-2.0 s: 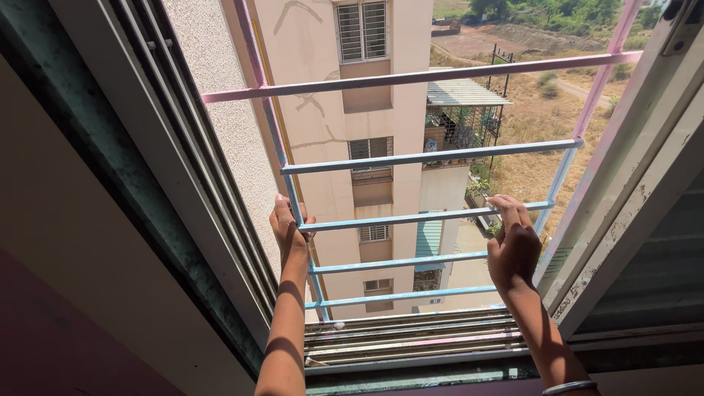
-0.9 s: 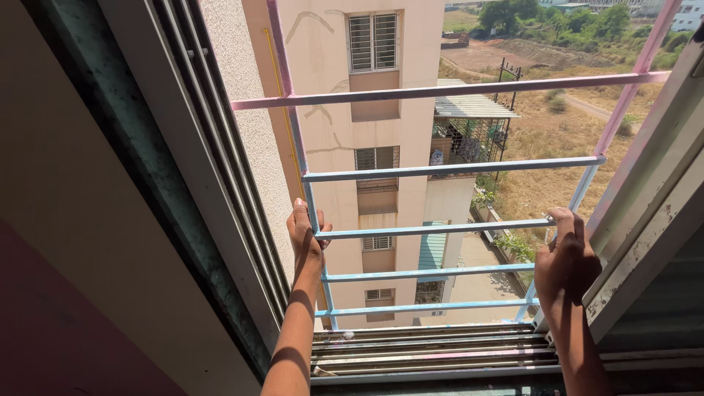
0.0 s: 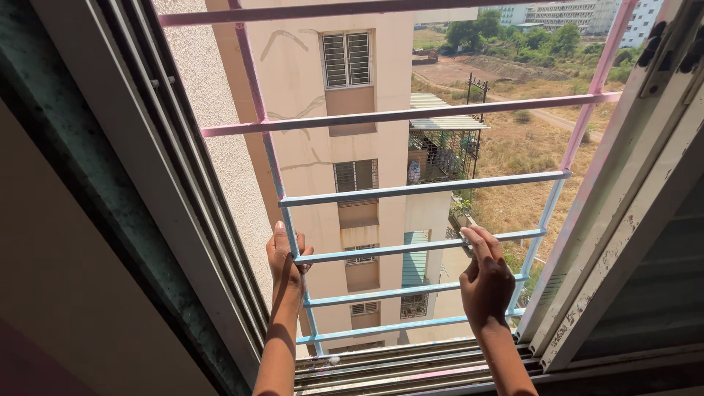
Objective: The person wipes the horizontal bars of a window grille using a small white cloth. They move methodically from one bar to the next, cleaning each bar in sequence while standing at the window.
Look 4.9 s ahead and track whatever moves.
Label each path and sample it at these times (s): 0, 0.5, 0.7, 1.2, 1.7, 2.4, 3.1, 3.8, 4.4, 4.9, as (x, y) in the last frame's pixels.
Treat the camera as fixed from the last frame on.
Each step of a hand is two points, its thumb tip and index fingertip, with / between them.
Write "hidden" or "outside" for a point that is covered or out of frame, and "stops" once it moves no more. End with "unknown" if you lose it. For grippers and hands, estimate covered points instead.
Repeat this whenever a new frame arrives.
small white cloth: (466, 239) (387, 244) (306, 260) (329, 257) (384, 246) (416, 242) (497, 231) (514, 233) (427, 240) (397, 246)
right hand: (480, 260)/(468, 230) (405, 252)/(390, 229) (340, 275)/(319, 254) (345, 268)/(326, 252) (388, 256)/(375, 239) (447, 256)/(439, 240) (515, 254)/(509, 225) (516, 250)/(513, 224) (428, 259)/(433, 231) (398, 273)/(401, 239)

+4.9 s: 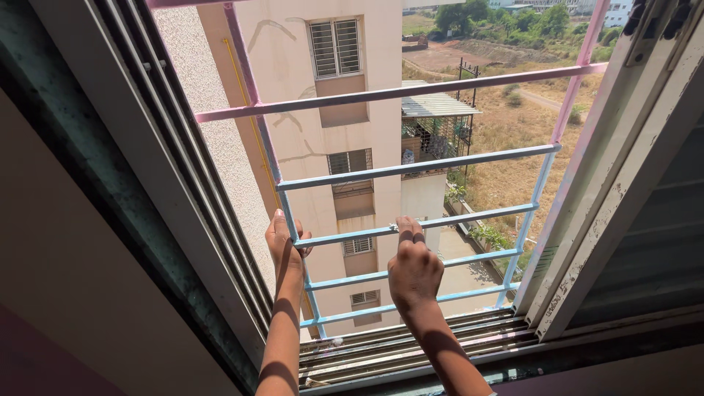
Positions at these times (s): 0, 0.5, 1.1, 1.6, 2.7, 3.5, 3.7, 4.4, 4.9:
small white cloth: (394, 227) (507, 207) (505, 207) (437, 219) (479, 215) (499, 198) (488, 209) (498, 210) (496, 210)
right hand: (395, 253)/(397, 219) (511, 224)/(508, 195) (504, 226)/(495, 200) (471, 228)/(454, 205) (481, 211)/(477, 200) (505, 202)/(504, 191) (497, 216)/(489, 202) (505, 226)/(490, 201) (503, 230)/(492, 203)

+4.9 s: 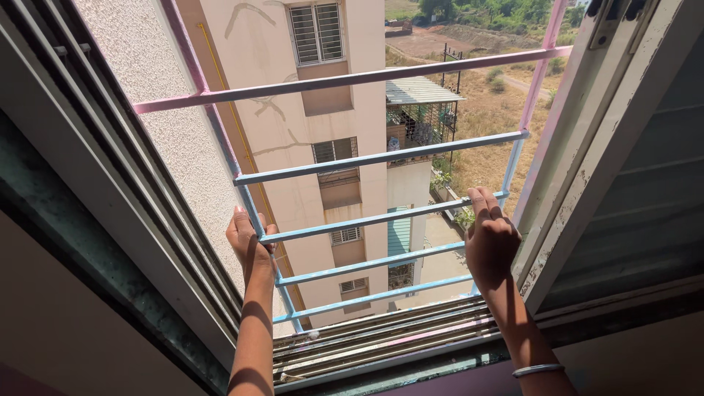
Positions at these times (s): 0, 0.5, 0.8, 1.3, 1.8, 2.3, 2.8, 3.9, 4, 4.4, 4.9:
small white cloth: (468, 199) (435, 205) (453, 202) (439, 205) (465, 197) (411, 210) (415, 209) (329, 224) (284, 233) (267, 237) (281, 238)
right hand: (475, 219)/(463, 192) (473, 217)/(457, 193) (475, 214)/(463, 189) (467, 217)/(454, 196) (462, 216)/(457, 189) (442, 222)/(433, 196) (442, 224)/(428, 196) (353, 234)/(338, 207) (321, 246)/(300, 222) (310, 247)/(286, 227) (305, 249)/(287, 234)

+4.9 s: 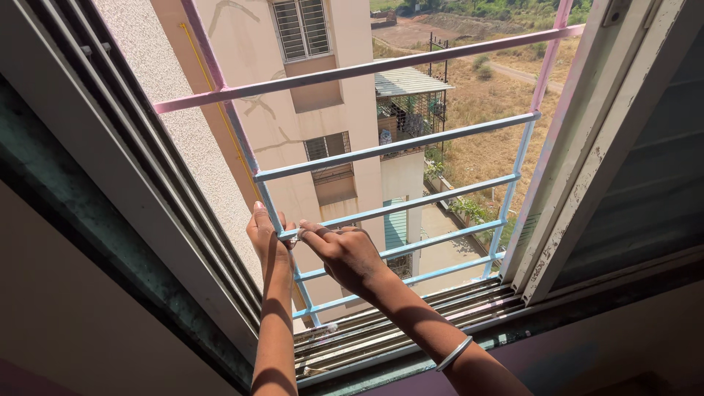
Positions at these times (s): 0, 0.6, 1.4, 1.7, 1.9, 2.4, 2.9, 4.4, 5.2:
small white cloth: (297, 233) (286, 233) (320, 226) (305, 230) (378, 208) (463, 188) (474, 185) (462, 190) (289, 231)
right hand: (321, 243)/(302, 229) (312, 239)/(296, 225) (333, 236)/(324, 224) (325, 234)/(316, 222) (387, 226)/(382, 206) (463, 211)/(459, 186) (498, 194)/(491, 173) (456, 216)/(452, 188) (318, 240)/(300, 225)

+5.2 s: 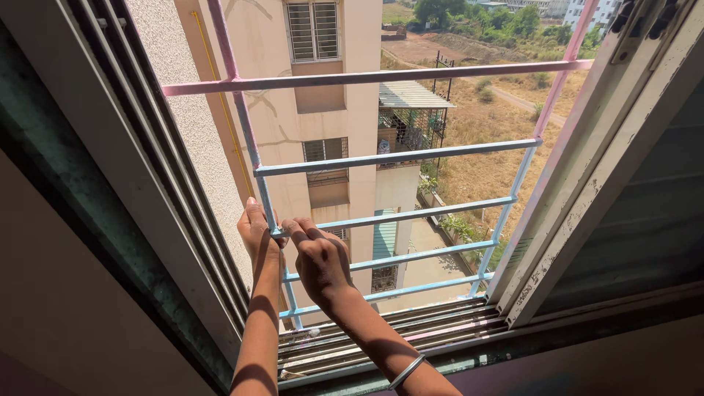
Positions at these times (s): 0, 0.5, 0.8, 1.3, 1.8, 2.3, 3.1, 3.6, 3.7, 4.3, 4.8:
small white cloth: (282, 231) (297, 232) (321, 230) (376, 219) (458, 204) (472, 203) (467, 203) (469, 200) (427, 208) (455, 206) (481, 203)
left hand: (248, 200)/(263, 221) (247, 198)/(259, 220) (245, 197)/(260, 222) (242, 200)/(255, 224) (239, 199)/(253, 222) (241, 199)/(254, 222) (244, 197)/(258, 221) (250, 195)/(261, 218) (256, 198)/(267, 219) (260, 200)/(280, 228) (254, 213)/(278, 240)
right hand: (310, 243)/(293, 226) (304, 243)/(293, 228) (324, 235)/(311, 220) (394, 224)/(379, 212) (477, 220)/(465, 205) (494, 217)/(487, 198) (474, 224)/(467, 199) (472, 223)/(464, 199) (464, 227)/(449, 204) (452, 227)/(446, 199) (478, 225)/(476, 198)

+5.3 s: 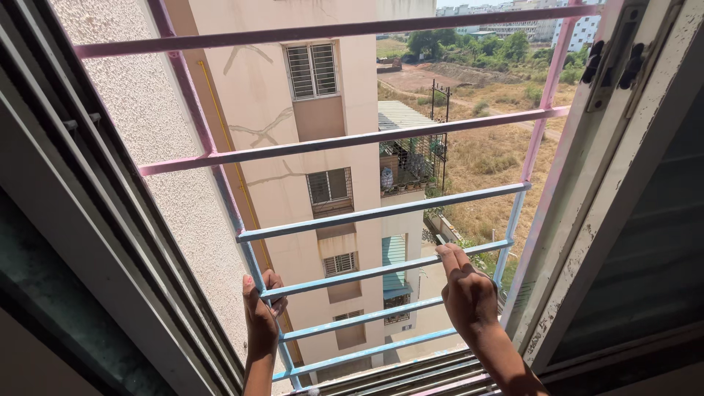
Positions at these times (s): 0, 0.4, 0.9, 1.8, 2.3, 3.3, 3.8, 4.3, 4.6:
small white cloth: (439, 254) (448, 250) (481, 241) (469, 245) (453, 246) (421, 248) (412, 251) (436, 247) (435, 248)
left hand: (246, 276)/(270, 299) (243, 288)/(276, 302) (264, 322)/(287, 343) (284, 321)/(292, 337) (285, 310)/(297, 342) (287, 315)/(295, 343) (284, 318)/(292, 346) (292, 315)/(298, 342) (295, 314)/(300, 338)
right hand: (462, 269)/(462, 242) (478, 271)/(468, 245) (482, 265)/(478, 237) (475, 265)/(471, 240) (458, 264)/(455, 242) (446, 272)/(441, 241) (449, 269)/(435, 243) (452, 274)/(442, 244) (457, 269)/(446, 239)

